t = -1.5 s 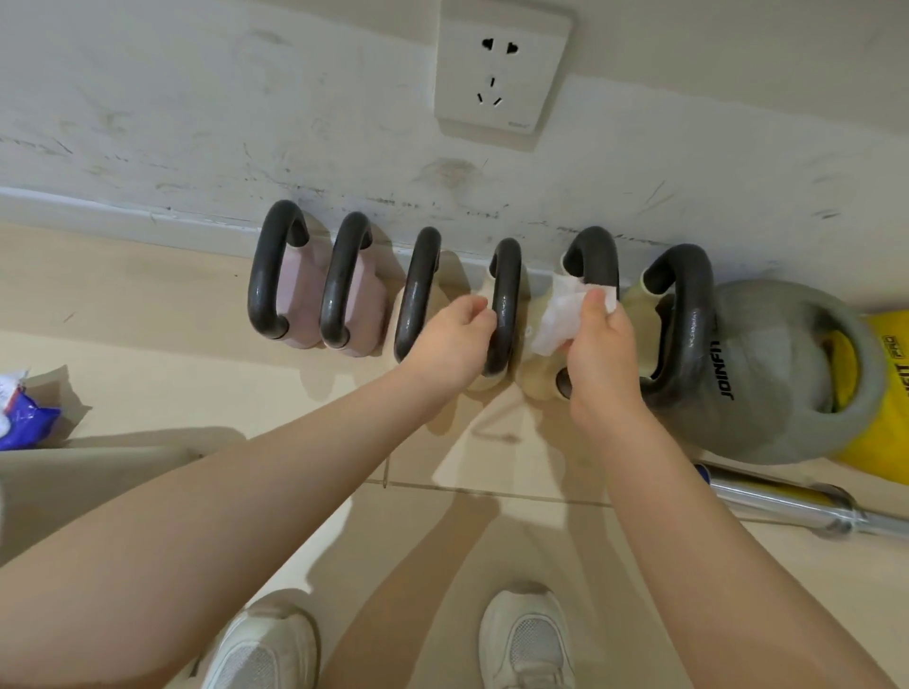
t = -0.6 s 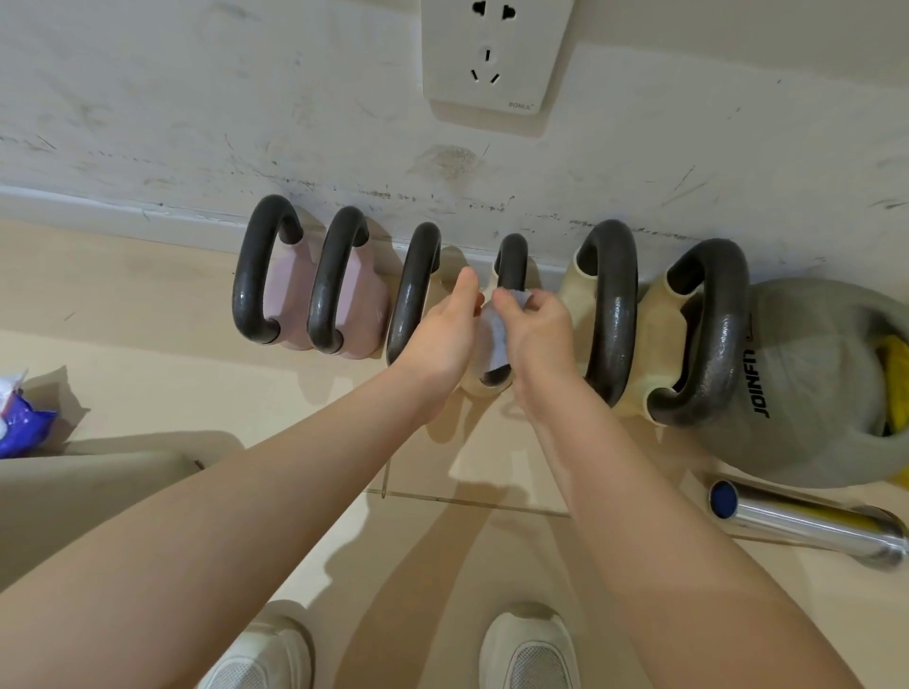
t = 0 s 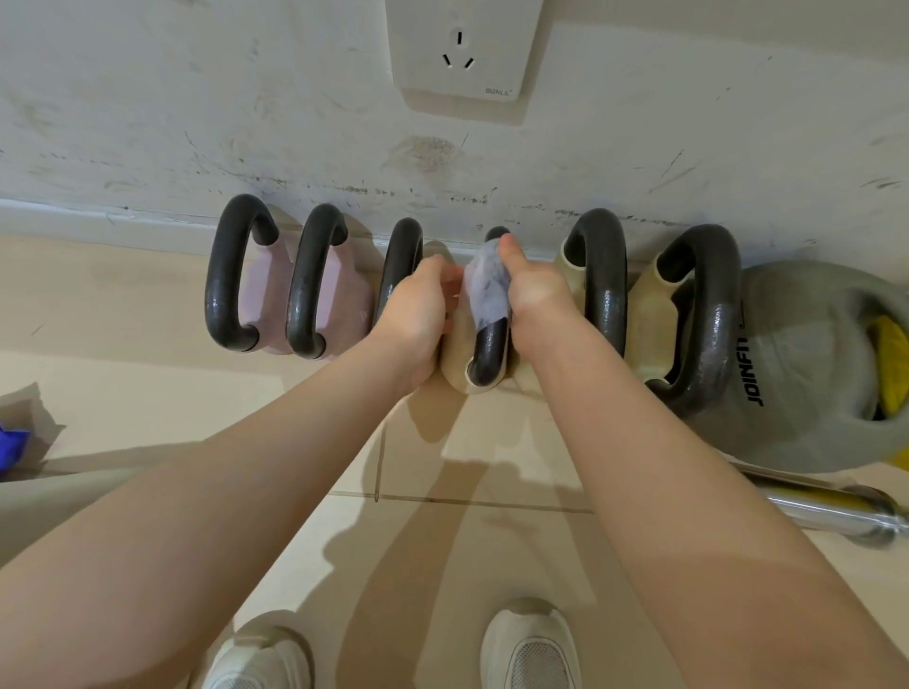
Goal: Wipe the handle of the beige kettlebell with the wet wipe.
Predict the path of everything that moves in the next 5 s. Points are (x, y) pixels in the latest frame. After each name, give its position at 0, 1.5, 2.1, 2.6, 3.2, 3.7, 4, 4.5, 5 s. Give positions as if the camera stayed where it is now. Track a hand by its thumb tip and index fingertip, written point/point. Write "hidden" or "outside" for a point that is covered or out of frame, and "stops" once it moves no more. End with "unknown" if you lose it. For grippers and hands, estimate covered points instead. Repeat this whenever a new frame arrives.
white wet wipe: (487, 284) (487, 315) (492, 344) (451, 336) (486, 329) (476, 361) (472, 286) (476, 291) (461, 294)
left hand: (448, 265)/(487, 286) (443, 279)/(463, 309) (403, 276)/(441, 296) (407, 283)/(443, 309) (405, 283)/(440, 307) (408, 299)/(439, 323) (455, 339)/(466, 340) (516, 343)/(484, 341) (494, 378)/(461, 360)
right hand: (500, 231)/(489, 271) (461, 369)/(465, 311) (486, 402)/(475, 389) (457, 354)/(469, 326) (499, 377)/(477, 363) (479, 359)/(495, 344) (470, 307)/(470, 263) (483, 289)/(477, 248) (467, 241)/(463, 257)

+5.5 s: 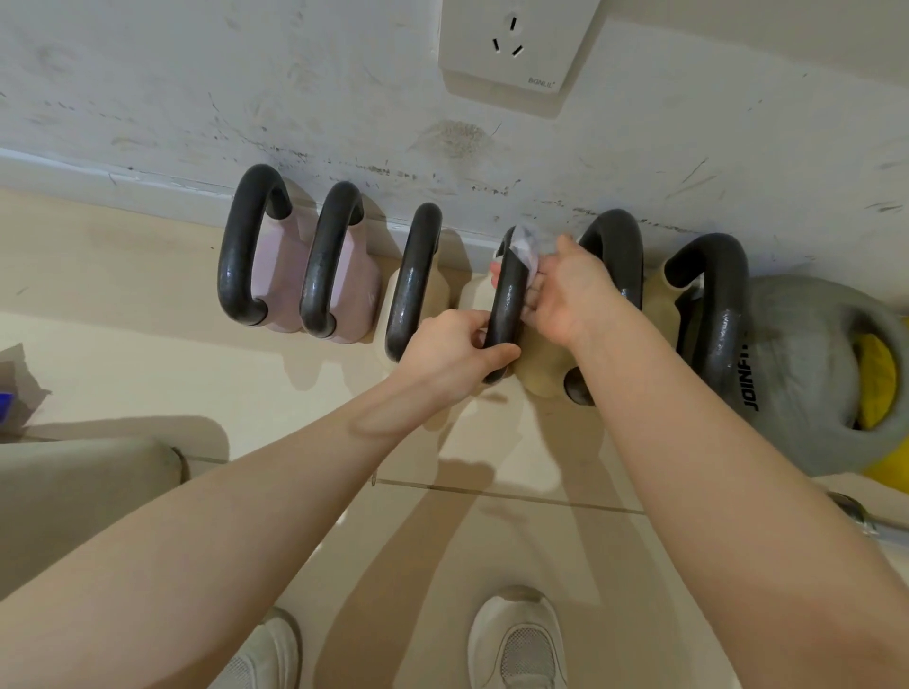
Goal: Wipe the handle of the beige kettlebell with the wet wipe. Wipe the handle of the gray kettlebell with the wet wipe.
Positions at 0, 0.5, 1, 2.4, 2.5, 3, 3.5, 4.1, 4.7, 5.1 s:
white wet wipe: (525, 256) (531, 264) (524, 247) (507, 300) (503, 339) (505, 354) (512, 346) (578, 343) (619, 344) (670, 284)
left hand: (511, 344)/(500, 355) (518, 334)/(503, 346) (521, 337)/(504, 346) (458, 277)/(481, 318) (474, 284)/(492, 325) (516, 308)/(504, 329) (512, 312)/(516, 328) (558, 286)/(562, 319) (596, 318)/(588, 316) (595, 277)/(601, 291)
right hand: (558, 232)/(509, 248) (523, 256)/(528, 261) (520, 213)/(508, 246) (493, 293)/(496, 311) (486, 339)/(494, 340) (479, 348)/(483, 340) (490, 337)/(484, 337) (607, 313)/(569, 304) (668, 331)/(635, 320) (658, 284)/(665, 342)

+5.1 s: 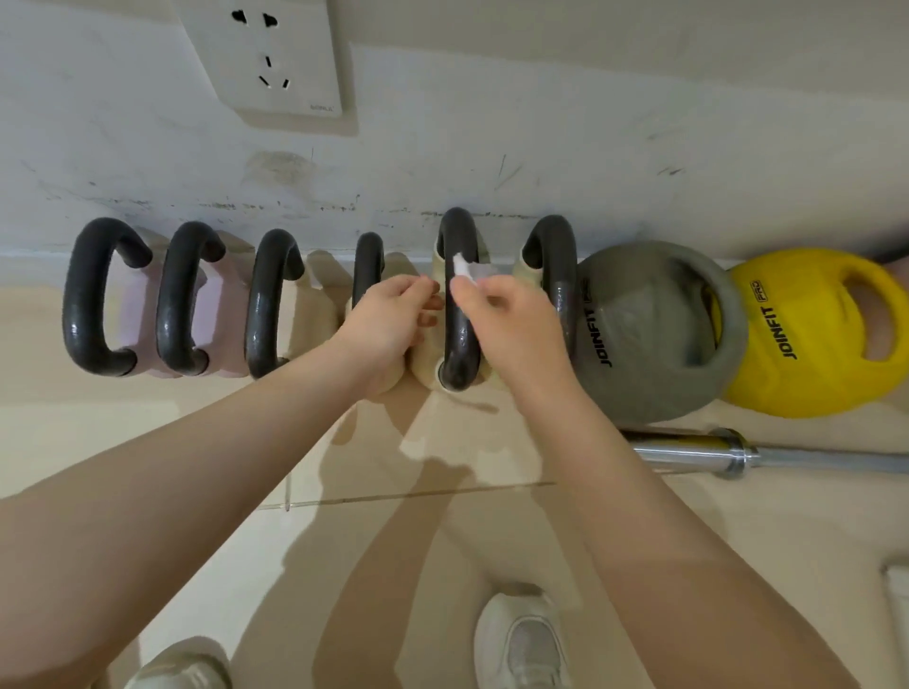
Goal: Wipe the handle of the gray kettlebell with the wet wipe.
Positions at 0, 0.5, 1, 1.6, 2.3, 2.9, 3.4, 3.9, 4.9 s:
white wet wipe: (470, 270) (462, 309) (468, 341) (453, 366) (445, 339) (442, 384) (439, 317) (436, 336) (430, 276)
large beige kettlebell with dark handle: (454, 305) (454, 305) (454, 305) (454, 305) (454, 305) (454, 305) (449, 306) (452, 304) (447, 347)
left hand: (427, 274)/(444, 286) (450, 256)/(458, 275) (484, 288)/(467, 309) (482, 291)/(463, 313) (403, 366)/(419, 339) (461, 392)/(453, 372) (467, 391)/(457, 368) (467, 385)/(455, 351) (469, 437)/(441, 422)
right hand: (464, 272)/(476, 322) (451, 295)/(450, 296) (447, 345)/(447, 339) (449, 372)/(461, 326) (439, 371)/(454, 356) (452, 367)/(461, 350) (443, 340)/(461, 325) (439, 326)/(452, 322) (432, 254)/(437, 282)

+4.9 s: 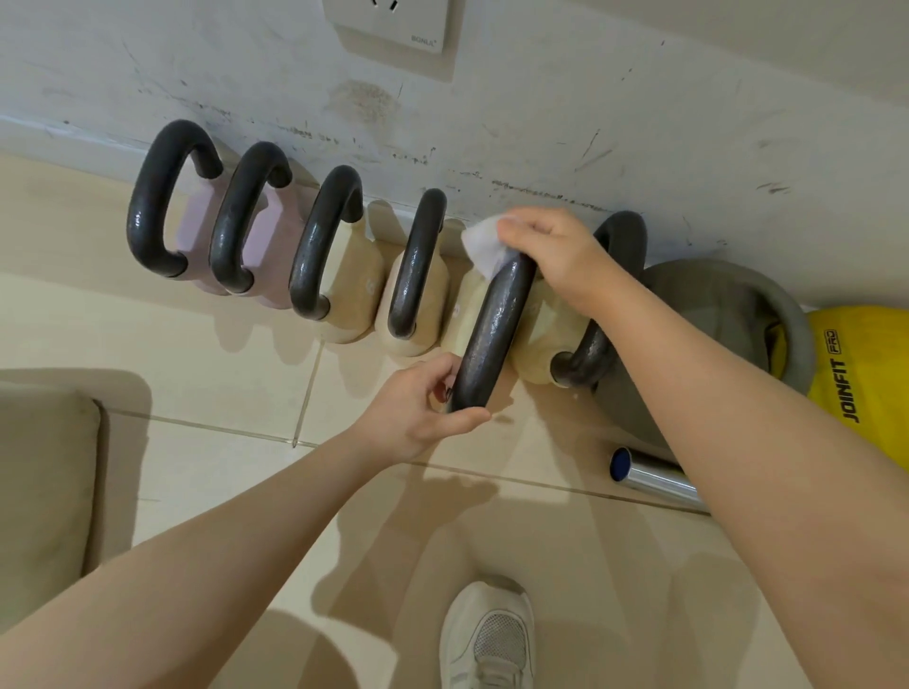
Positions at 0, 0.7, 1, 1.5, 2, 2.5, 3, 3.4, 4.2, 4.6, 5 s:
white wet wipe: (489, 243) (529, 234) (523, 242) (532, 267) (536, 327) (620, 341) (636, 368) (591, 317) (605, 294) (580, 361) (570, 364)
large beige kettlebell with dark handle: (489, 320) (482, 312) (489, 297) (506, 283) (517, 272) stops
left hand: (492, 413)/(465, 394) (482, 403)/(457, 388) (499, 364)/(475, 361) (516, 329)/(499, 339) (523, 324)/(521, 295) (600, 316)/(589, 335) (601, 289)/(612, 313) (604, 246)/(612, 313) (593, 216)/(573, 256) (591, 244)/(602, 269) (597, 253)/(579, 280)
right hand: (497, 220)/(493, 251) (529, 247)/(493, 262) (523, 255)/(497, 249) (515, 275)/(501, 260) (524, 349)/(514, 324) (601, 346)/(626, 357) (671, 312)/(654, 334) (600, 294)/(614, 288) (591, 285)/(570, 318) (555, 359)/(583, 340) (561, 361)/(616, 328)

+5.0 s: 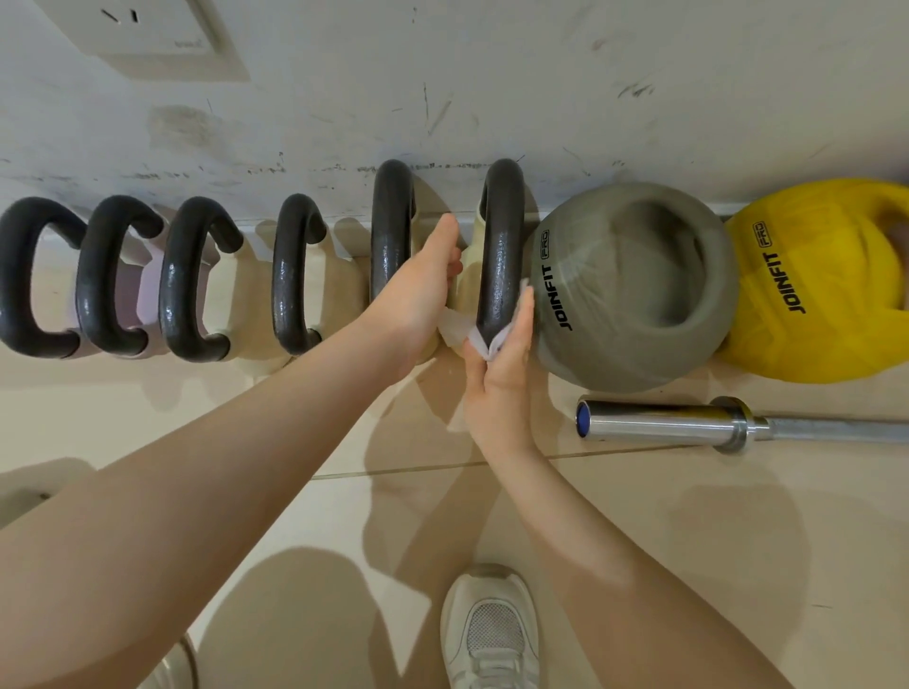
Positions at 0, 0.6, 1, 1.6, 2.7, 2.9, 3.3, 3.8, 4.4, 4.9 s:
white wet wipe: (480, 335) (469, 303) (494, 231) (495, 234) (508, 202) (505, 193) (509, 196) (525, 239) (538, 226) (531, 281)
large beige kettlebell with dark handle: (493, 259) (493, 259) (493, 259) (491, 281) (488, 283) (491, 272) (488, 264) (497, 255) stops
left hand: (454, 214)/(465, 246) (436, 216)/(474, 254) (472, 264)/(481, 282) (534, 292)/(510, 293) (519, 300)/(498, 300) (522, 282)/(505, 281) (519, 264)/(504, 277) (485, 247)/(483, 247) (475, 258)/(503, 274) (457, 251)/(493, 267)
right hand: (469, 335)/(518, 284) (466, 297)/(487, 295) (524, 197)/(498, 174) (473, 224)/(470, 242) (527, 168)/(490, 201) (512, 167)/(487, 198) (511, 224)/(487, 200) (524, 295)/(524, 318) (541, 199)/(531, 204) (518, 300)/(523, 273)

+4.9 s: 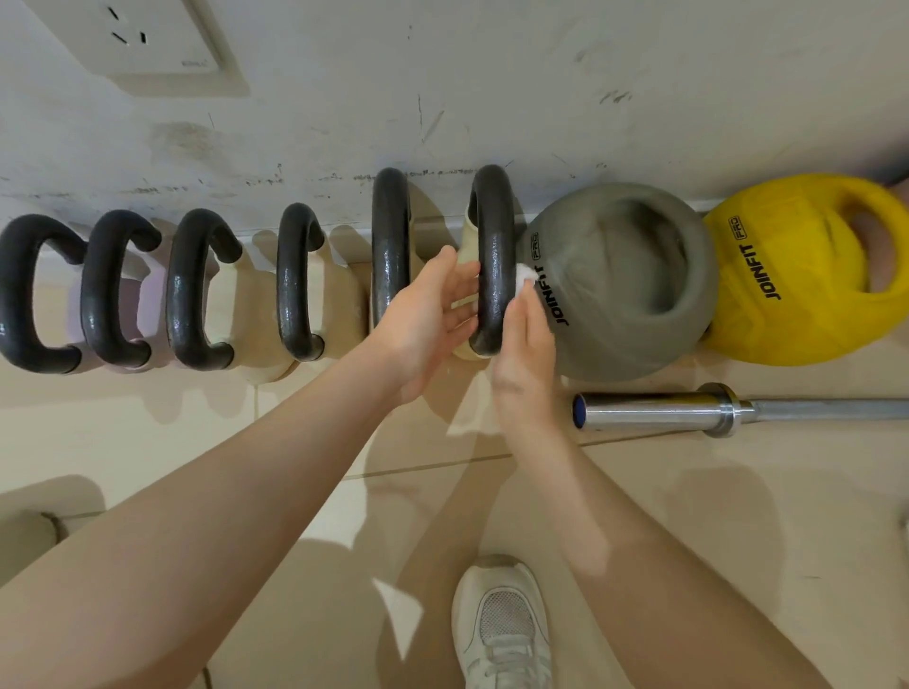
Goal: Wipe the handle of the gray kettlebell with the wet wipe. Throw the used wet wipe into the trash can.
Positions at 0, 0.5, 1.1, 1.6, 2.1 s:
white wet wipe: (525, 278) (520, 331) (714, 264) outside outside
left hand: (456, 252)/(489, 266) (464, 257)/(484, 271) (699, 272)/(711, 265) outside outside
right hand: (515, 297)/(517, 271) (482, 337)/(489, 308) (692, 273)/(736, 252) outside unknown

